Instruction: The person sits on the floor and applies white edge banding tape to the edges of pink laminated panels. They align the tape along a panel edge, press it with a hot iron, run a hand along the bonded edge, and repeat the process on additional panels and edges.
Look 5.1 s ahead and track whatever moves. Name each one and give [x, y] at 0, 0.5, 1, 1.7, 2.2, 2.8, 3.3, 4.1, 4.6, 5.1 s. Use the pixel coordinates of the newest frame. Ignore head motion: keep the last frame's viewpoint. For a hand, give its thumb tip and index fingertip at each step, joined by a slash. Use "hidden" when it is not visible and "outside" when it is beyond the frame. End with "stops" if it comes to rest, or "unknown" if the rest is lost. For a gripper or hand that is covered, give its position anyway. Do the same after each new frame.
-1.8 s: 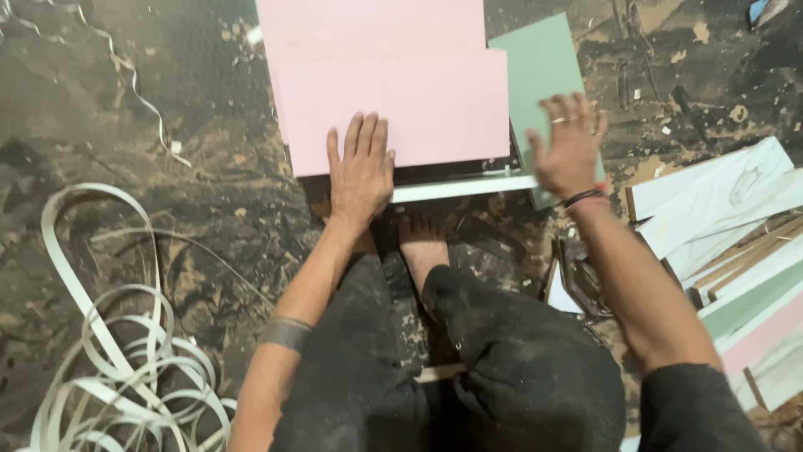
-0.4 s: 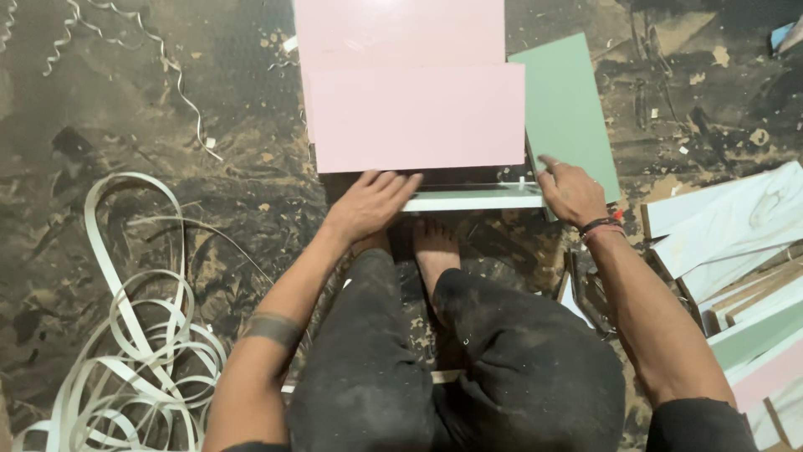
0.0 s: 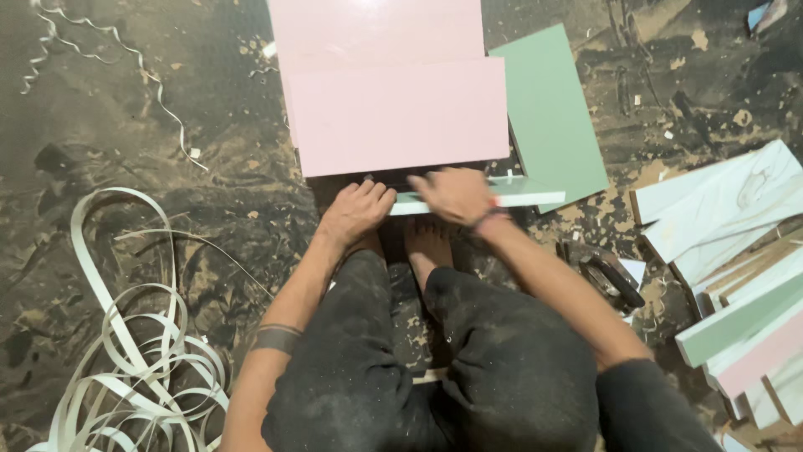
green laminated panel: [462, 198] [457, 197] [455, 220] [621, 135] [565, 112] [558, 107] stops
pink laminated panel: [399, 116] [399, 116] [399, 116] [399, 116] [399, 116] [404, 120] [408, 141] [486, 233] [427, 215] [419, 203]
white edge banding tape: [132, 358] [132, 358] [132, 358] [132, 358] [132, 358] [132, 358] [132, 358] outside outside hidden
left hand: [383, 203]/[385, 200] [381, 208]/[388, 194] [394, 267]/[392, 210] [325, 273]/[326, 258] [333, 274]/[333, 264] [247, 256]/[243, 233] [245, 251]/[216, 247] [301, 259]/[294, 248] [312, 240]/[300, 210] [380, 210]/[393, 176]
right hand: [416, 179]/[442, 197] [503, 160]/[521, 182] [520, 225]/[521, 225] [644, 204]/[659, 194] [588, 168]/[580, 173] [484, 181]/[511, 136] [457, 227]/[444, 191] [594, 198]/[604, 189] [451, 212]/[438, 180] [451, 197]/[452, 173]

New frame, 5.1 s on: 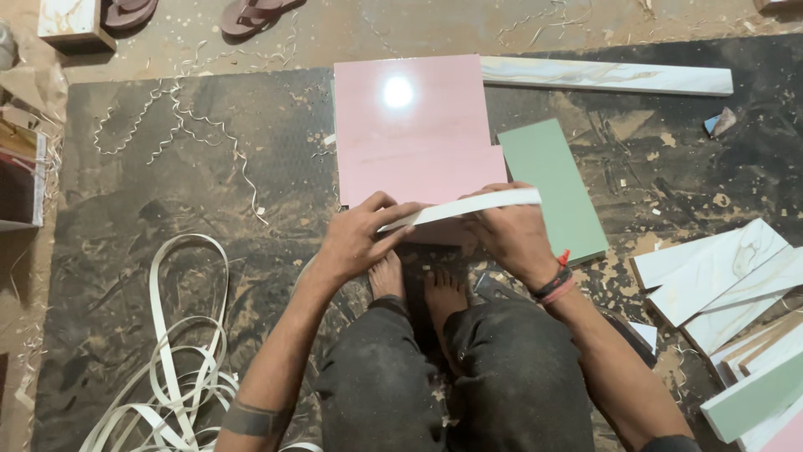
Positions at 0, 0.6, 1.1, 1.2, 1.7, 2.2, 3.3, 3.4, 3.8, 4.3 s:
pink laminated panel: [439, 229] [449, 218] [445, 218] [447, 218] [458, 217] [464, 216] [464, 216] [462, 217] [429, 217] [412, 222]
white edge banding tape: [169, 383] [190, 365] [200, 350] [200, 348] [213, 340] [203, 339] [157, 382] [156, 385] [135, 407] [124, 426]
metal clothes iron: [631, 339] [631, 339] hidden hidden hidden [607, 340] [521, 195] [511, 191] [466, 190] [418, 188]
left hand: [410, 228]/[421, 204] [406, 218]/[411, 200] [397, 214]/[402, 188] [421, 212]/[424, 184] [445, 206]/[459, 194] [447, 204]/[457, 196] [452, 199]/[458, 193] [452, 199]/[455, 193] [394, 206]/[393, 195] [379, 193]/[381, 189]
right hand: [463, 222]/[463, 204] [502, 206]/[522, 162] [502, 206]/[499, 197] [501, 207]/[499, 199] [506, 202]/[502, 191] [612, 310]/[620, 318] [530, 121]/[534, 138] [513, 122]/[523, 141] [461, 118]/[478, 134] [414, 121]/[434, 133]

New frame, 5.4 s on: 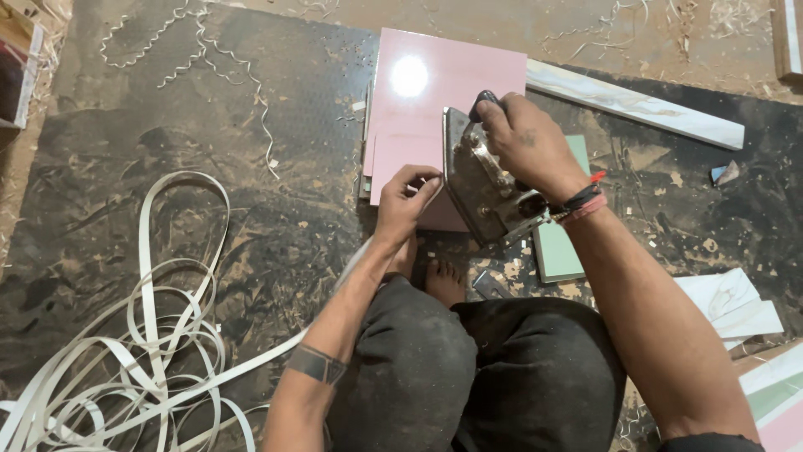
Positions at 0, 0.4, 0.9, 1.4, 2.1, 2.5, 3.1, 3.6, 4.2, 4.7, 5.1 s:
pink laminated panel: [439, 211] [442, 212] [446, 210] [462, 207] [490, 210] [494, 209] [489, 210] [446, 206] [493, 210] stops
white edge banding tape: [151, 358] [168, 327] [162, 328] [165, 335] [212, 298] [216, 309] [201, 330] [218, 293] [236, 289] [215, 308] [201, 314]
metal clothes iron: [489, 173] [506, 176] [511, 178] [550, 185] [604, 332] [612, 356] stops
left hand: [437, 183]/[435, 176] [437, 192]/[435, 183] [437, 192]/[418, 166] [440, 194]/[442, 174] [443, 200]/[446, 188] [443, 196]/[446, 187] [468, 184]/[460, 169] [578, 206]/[557, 139] [482, 227]/[474, 162] [541, 231]/[549, 168] [479, 211]/[470, 145]
right hand: [486, 104]/[497, 127] [482, 108]/[493, 129] [481, 112]/[492, 136] [532, 122]/[543, 129] [570, 318]/[575, 307] [572, 292]/[576, 275] [535, 211]/[538, 188] [513, 213]/[521, 195] [514, 214]/[510, 197] [516, 219]/[513, 201] [520, 214]/[519, 194]

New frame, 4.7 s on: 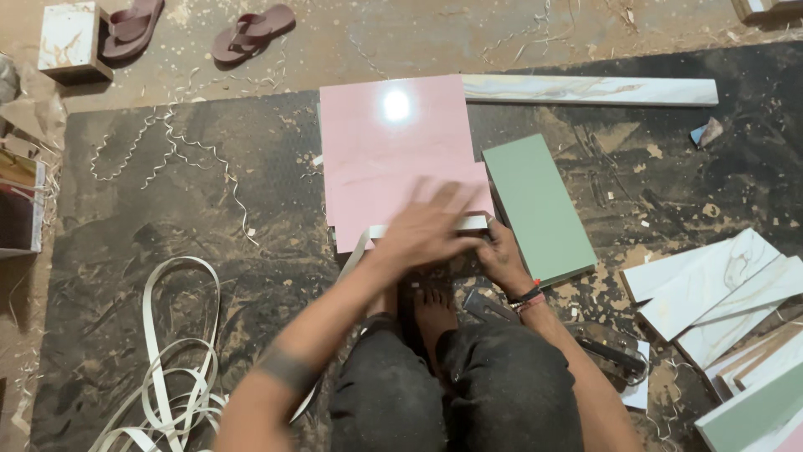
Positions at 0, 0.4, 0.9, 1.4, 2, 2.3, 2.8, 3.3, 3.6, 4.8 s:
pink laminated panel: [433, 239] [431, 240] [416, 240] [425, 237] [427, 239] [430, 239] [428, 240] stops
white edge banding tape: [169, 395] [154, 404] [141, 420] [158, 400] [167, 391] [171, 387] [164, 394] [157, 396] [156, 397] [156, 406]
left hand: [482, 249]/[479, 186] [417, 244]/[390, 186] [396, 245]/[393, 231] [396, 246]/[392, 240] [400, 244]/[394, 234] [400, 246]/[393, 235] [401, 246]/[395, 232] [403, 243]/[396, 233] [402, 244]/[396, 233] [402, 251]/[397, 243]
right hand: [468, 239]/[462, 222] [465, 235]/[461, 215] [421, 199]/[432, 193] [353, 217]/[366, 198] [479, 162]/[453, 189] [501, 213]/[497, 221] [489, 216]/[497, 221] [484, 215]/[489, 217] [494, 217]/[493, 218] [344, 219]/[361, 194]

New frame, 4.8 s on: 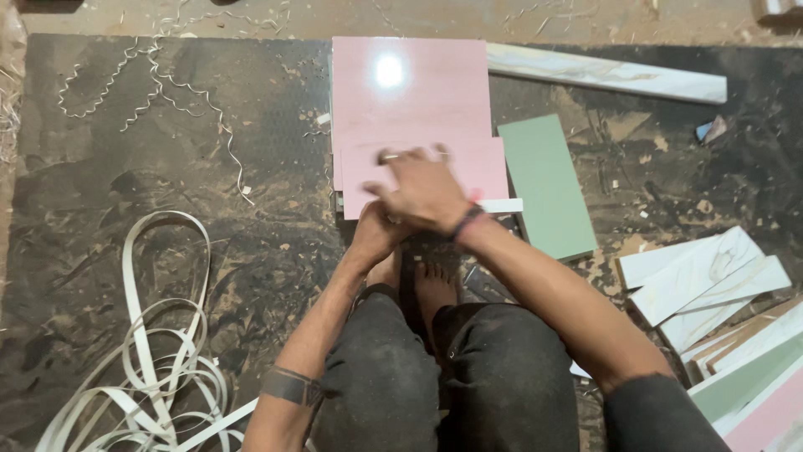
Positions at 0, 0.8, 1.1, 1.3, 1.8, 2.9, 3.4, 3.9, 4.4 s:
pink laminated panel: [445, 216] [454, 209] [434, 216] [450, 214] [463, 232] [467, 233] [461, 231] stops
white edge banding tape: [157, 370] [157, 364] [168, 371] [158, 394] [157, 389] [184, 334] [204, 308] [188, 316] [185, 328]
metal clothes iron: [591, 347] [591, 347] [591, 347] [591, 347] [591, 347] [591, 347] [591, 347] [578, 303] [555, 213]
left hand: [419, 223]/[412, 214] [424, 213]/[417, 204] [403, 216]/[396, 195] [390, 217]/[382, 201] [383, 231]/[382, 223] [453, 238]/[457, 225] [453, 234]/[455, 224] [452, 235]/[447, 225] [454, 233]/[446, 226]
right hand: [370, 184]/[385, 159] [517, 168]/[529, 172] [437, 210]/[428, 184] [513, 201]/[503, 178] [535, 227]/[541, 218] [515, 232]/[517, 220] [574, 260]/[579, 256] [584, 299]/[588, 299] [579, 209]/[582, 210]

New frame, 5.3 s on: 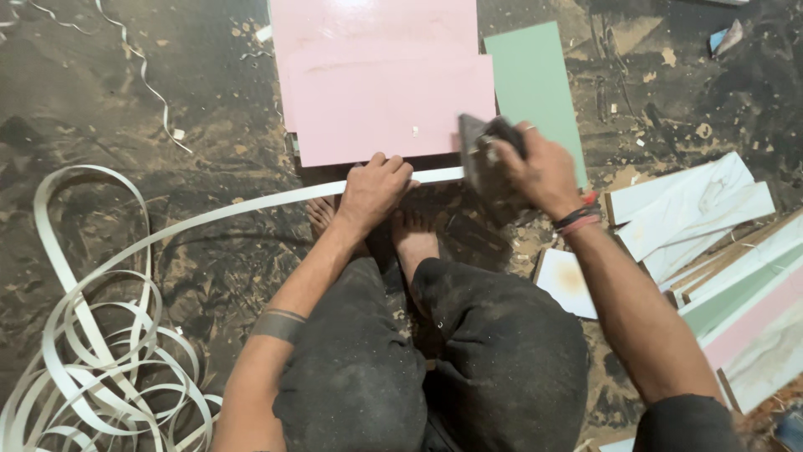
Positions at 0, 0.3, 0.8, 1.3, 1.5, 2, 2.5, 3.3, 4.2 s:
pink laminated panel: [427, 181] [427, 179] [402, 184] [411, 185] [424, 182] [412, 184] [436, 178] [432, 181] [437, 177]
white edge banding tape: [107, 345] [109, 339] [100, 366] [104, 343] [100, 341] [88, 370] [80, 421] [84, 436] [83, 430]
metal clothes iron: [496, 169] [551, 162] [441, 175] [453, 170] [543, 163] [465, 166] [358, 178] [354, 183] [351, 183]
left hand: [416, 183]/[402, 176] [416, 182]/[403, 175] [379, 188]/[373, 179] [344, 192]/[341, 183] [345, 193]/[342, 184] [349, 193]/[344, 182] [323, 186]/[318, 188] [329, 186]/[326, 179] [335, 195]/[336, 175]
right hand: [497, 143]/[514, 131] [562, 130]/[579, 126] [431, 145]/[448, 137] [451, 152]/[457, 136] [549, 136]/[553, 123] [461, 146]/[469, 138] [347, 152]/[360, 142] stops

